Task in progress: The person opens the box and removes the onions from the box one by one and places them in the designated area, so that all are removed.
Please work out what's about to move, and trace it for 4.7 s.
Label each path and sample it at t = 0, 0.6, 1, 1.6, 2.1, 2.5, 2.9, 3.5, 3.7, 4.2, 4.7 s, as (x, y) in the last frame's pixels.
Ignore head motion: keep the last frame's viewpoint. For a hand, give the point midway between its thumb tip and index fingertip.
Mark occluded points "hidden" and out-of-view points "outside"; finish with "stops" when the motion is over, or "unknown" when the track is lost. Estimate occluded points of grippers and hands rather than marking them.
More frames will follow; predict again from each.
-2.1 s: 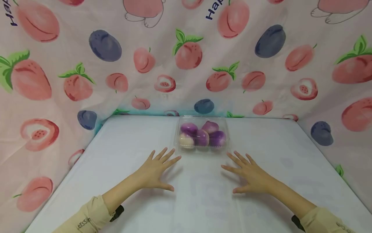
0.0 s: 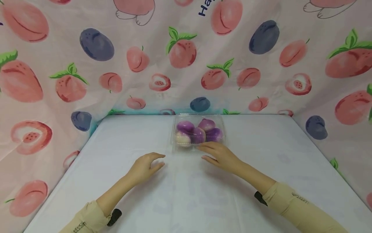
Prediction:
left hand: (166, 160) (166, 145) (169, 141) (173, 143) stops
right hand: (199, 153) (182, 149) (175, 142) (172, 143) (174, 145) (174, 145) (177, 144) (177, 143) stops

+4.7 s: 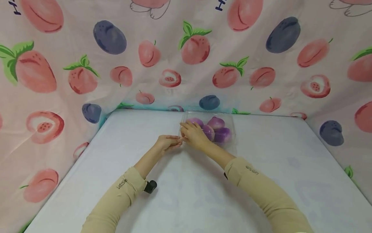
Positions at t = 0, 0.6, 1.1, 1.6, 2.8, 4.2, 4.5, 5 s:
left hand: (181, 139) (181, 139) (181, 139) (186, 144) (217, 147) (232, 143) stops
right hand: (184, 139) (191, 139) (204, 143) (222, 144) (235, 145) (237, 141) stops

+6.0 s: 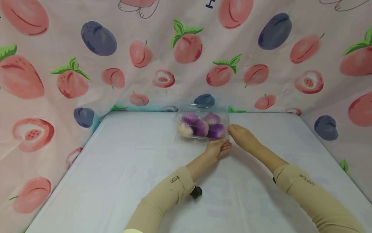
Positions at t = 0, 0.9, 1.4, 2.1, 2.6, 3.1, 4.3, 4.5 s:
clear plastic clamshell box: (202, 126) (203, 125) (203, 125) (203, 126) (203, 129) (203, 132) (202, 136) (201, 137)
left hand: (228, 140) (206, 137) (183, 126) (182, 126) (184, 131) (185, 135) (183, 139) (183, 141)
right hand: (229, 133) (232, 122) (231, 121) (234, 118) (235, 117) (237, 116) (235, 103) (233, 100)

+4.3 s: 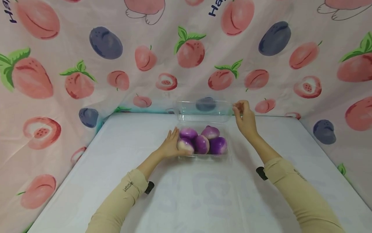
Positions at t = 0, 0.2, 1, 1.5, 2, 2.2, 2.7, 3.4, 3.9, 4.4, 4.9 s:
clear plastic clamshell box: (203, 138) (203, 139) (204, 144) (205, 145) stops
right hand: (236, 106) (234, 103) (231, 105) (228, 114) (227, 120) (227, 123) (226, 123) (224, 122) (222, 123) (223, 133) (224, 148)

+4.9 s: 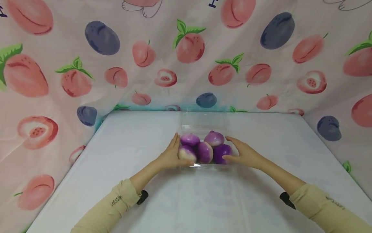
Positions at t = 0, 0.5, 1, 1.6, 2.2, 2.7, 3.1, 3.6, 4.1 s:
dark purple onion: (223, 154) (223, 154) (223, 154) (223, 153) (223, 151) (225, 150) (230, 147) (239, 141) (244, 138)
right hand: (226, 147) (226, 149) (224, 151) (225, 152) (225, 149) (228, 148) (233, 145) (242, 139) (247, 138)

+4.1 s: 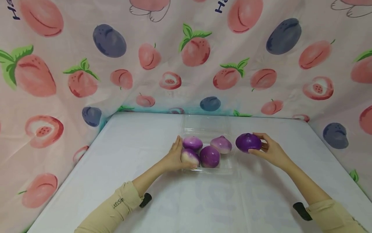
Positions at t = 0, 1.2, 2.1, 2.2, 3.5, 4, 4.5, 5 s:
right hand: (251, 143) (249, 136) (249, 136) (249, 136) (240, 135) (226, 140) (226, 141) (225, 145)

